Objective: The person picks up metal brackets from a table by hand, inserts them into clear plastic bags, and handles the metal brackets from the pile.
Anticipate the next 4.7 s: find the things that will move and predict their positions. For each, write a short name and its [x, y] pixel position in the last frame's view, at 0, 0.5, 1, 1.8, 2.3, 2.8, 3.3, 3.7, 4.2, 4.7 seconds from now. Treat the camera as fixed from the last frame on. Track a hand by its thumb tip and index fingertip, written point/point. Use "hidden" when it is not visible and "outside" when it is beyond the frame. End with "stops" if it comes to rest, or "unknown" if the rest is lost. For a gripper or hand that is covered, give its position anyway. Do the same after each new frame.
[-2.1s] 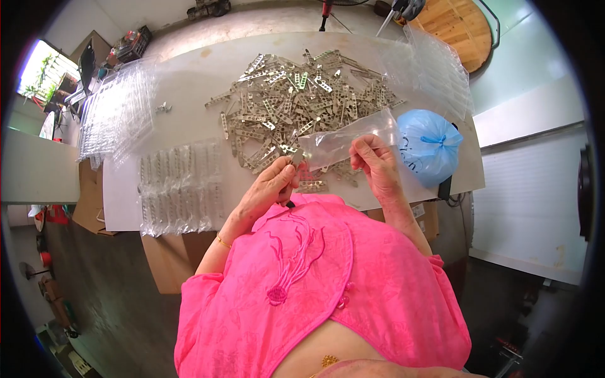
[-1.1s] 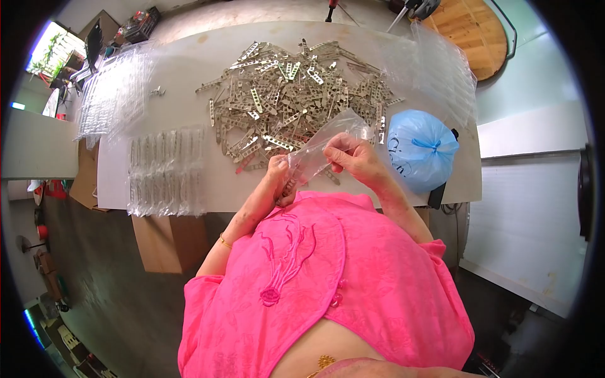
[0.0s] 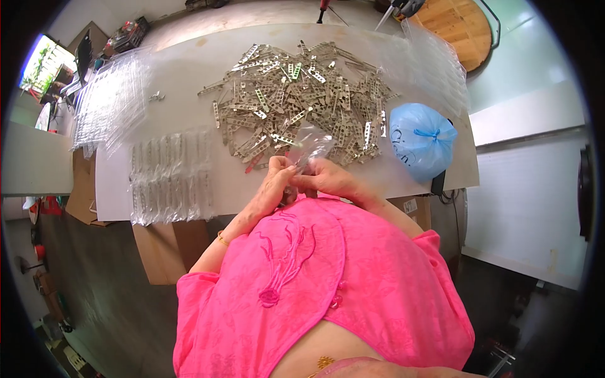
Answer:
clear plastic bag: [309, 149] [297, 145] [318, 141] [324, 144] [314, 149] [303, 152] [310, 159] [320, 156] [324, 140] [311, 140]
perforated metal bracket: [290, 190] [285, 192] [306, 165] [322, 154] [310, 156] [301, 155] [308, 162] [318, 159] [325, 143] [311, 142]
left hand: [293, 165]/[293, 166] [291, 176]/[291, 172] [311, 173]/[310, 158] [320, 167]/[322, 158] [306, 174]/[309, 170] [275, 157]/[288, 153] [282, 161]/[287, 158] [298, 162]/[298, 162] [286, 151]/[286, 155] [287, 157]/[286, 159]
right hand: [293, 180]/[293, 184] [296, 174]/[297, 174] [313, 171]/[308, 168] [326, 165]/[315, 155] [316, 148]/[310, 142] [314, 142]/[312, 139] [322, 144]/[318, 143] [332, 144]/[328, 141] [344, 128]/[343, 126] [325, 128]/[323, 126]

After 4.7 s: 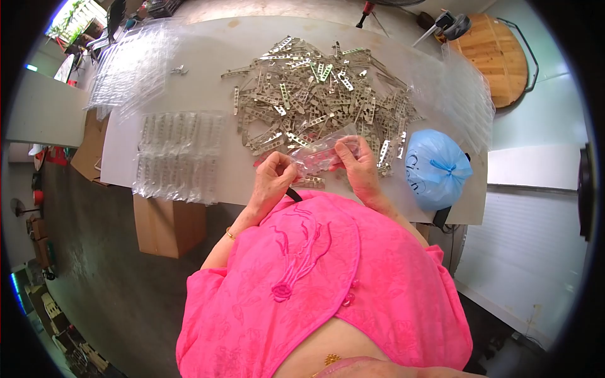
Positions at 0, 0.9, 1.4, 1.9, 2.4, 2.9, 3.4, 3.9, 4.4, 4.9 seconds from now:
clear plastic bag: [324, 153] [261, 158] [191, 123] [197, 123] hidden hidden hidden hidden hidden hidden
perforated metal bracket: [324, 156] [261, 157] [191, 123] [197, 123] hidden hidden hidden hidden hidden hidden
left hand: [297, 165]/[295, 166] [254, 169]/[251, 165] [193, 131]/[193, 130] [205, 131]/[206, 131] [221, 161]/[220, 160] [279, 204]/[275, 205] [296, 203]/[291, 202] [286, 201]/[281, 201] [274, 195]/[267, 196] [284, 199]/[278, 200]
right hand: [341, 145]/[340, 142] [260, 157]/[260, 148] [276, 159]/[278, 147] [286, 171]/[288, 161] [272, 222]/[254, 199] unknown

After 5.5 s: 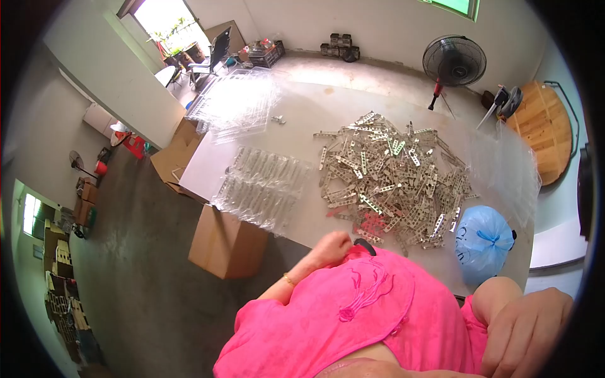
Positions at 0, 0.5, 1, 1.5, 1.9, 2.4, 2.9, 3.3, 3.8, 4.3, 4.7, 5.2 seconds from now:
left hand: [351, 239]/[349, 239] [202, 218]/[216, 202] [95, 228]/[98, 218] [68, 180]/[67, 152] [65, 219]/[58, 190] [70, 257]/[39, 201] [98, 190]/[89, 157] [137, 156]/[135, 136] [272, 153]/[291, 127] [362, 259]/[361, 260] [380, 273]/[377, 270] [378, 272]/[376, 265]

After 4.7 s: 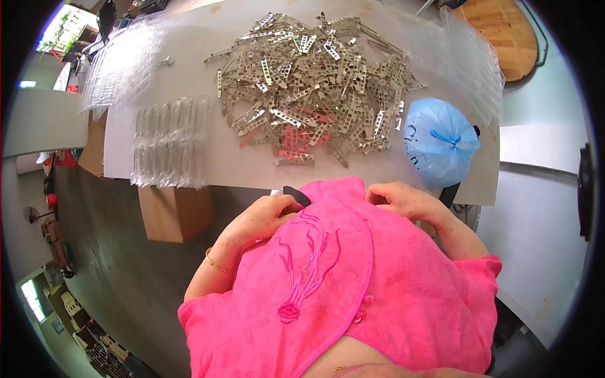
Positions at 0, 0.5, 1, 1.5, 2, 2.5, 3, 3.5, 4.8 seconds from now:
left hand: [299, 217]/[297, 210] [298, 214]/[297, 203] [252, 207]/[262, 195] [234, 191]/[236, 191] [255, 196]/[256, 199] [266, 222]/[273, 231] [256, 230]/[265, 240] [267, 284]/[277, 279] [293, 268]/[297, 261]
right hand: [374, 211]/[370, 204] [360, 214]/[360, 209] [315, 212]/[304, 203] [306, 181]/[304, 179] [329, 176]/[331, 176] [342, 164]/[343, 161] [334, 179]/[336, 178] [348, 191]/[347, 192] [346, 168]/[346, 164]

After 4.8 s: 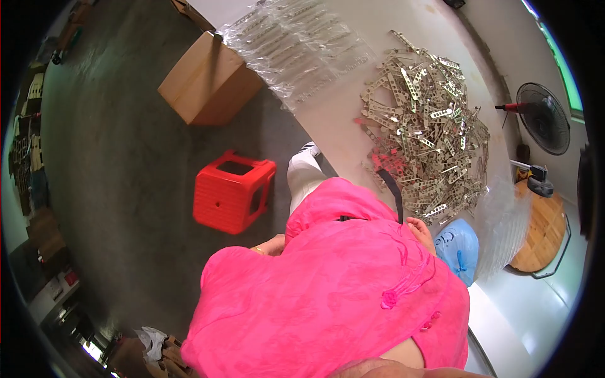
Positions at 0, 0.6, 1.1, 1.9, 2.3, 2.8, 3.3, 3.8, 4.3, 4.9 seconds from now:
left hand: [299, 253]/[305, 248] [287, 243]/[292, 239] [269, 209]/[274, 207] [298, 200]/[302, 199] [309, 221]/[312, 219] [297, 220]/[299, 217] [269, 193]/[268, 195] [316, 151]/[306, 151] [343, 151]/[337, 147] [367, 172]/[359, 170]
right hand: [411, 224]/[409, 219] [410, 223]/[409, 217] [397, 206]/[394, 202] [398, 215]/[395, 212] [412, 225]/[409, 222] [403, 227]/[398, 224] [371, 234]/[366, 234] [362, 218]/[359, 222] [383, 219]/[383, 223] [428, 161]/[426, 168]

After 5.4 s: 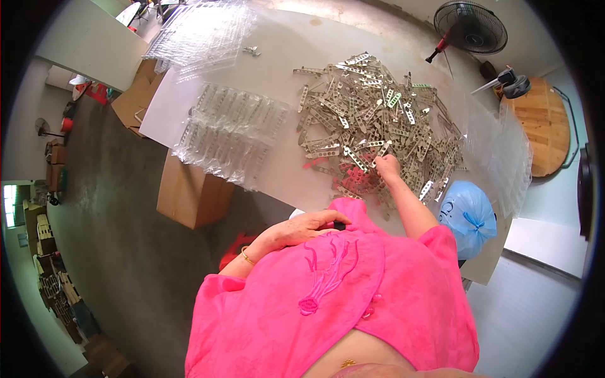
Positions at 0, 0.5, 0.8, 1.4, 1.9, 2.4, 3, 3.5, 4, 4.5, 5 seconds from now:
perforated metal bracket: [381, 153] [365, 172] [344, 183] [393, 186] [408, 197] [388, 187] [360, 172] [385, 187] [404, 221] [369, 207] [342, 196]
left hand: [340, 230]/[350, 225] [325, 176]/[332, 180] [342, 159]/[354, 180] [388, 189]/[393, 185] [403, 200]/[409, 196] [342, 173]/[345, 158] [275, 193]/[281, 186] [321, 231]/[320, 220] [348, 268]/[339, 262] [327, 263]/[322, 255] [335, 219]/[338, 215]
right hand: [378, 157]/[380, 164] [372, 172]/[373, 172] [369, 192]/[368, 180] [459, 335]/[454, 338] [471, 239]/[480, 218] [408, 205]/[409, 190] [378, 183]/[381, 173] [408, 195]/[406, 186] [419, 206]/[414, 199] [364, 240]/[355, 234] [354, 211]/[352, 202]

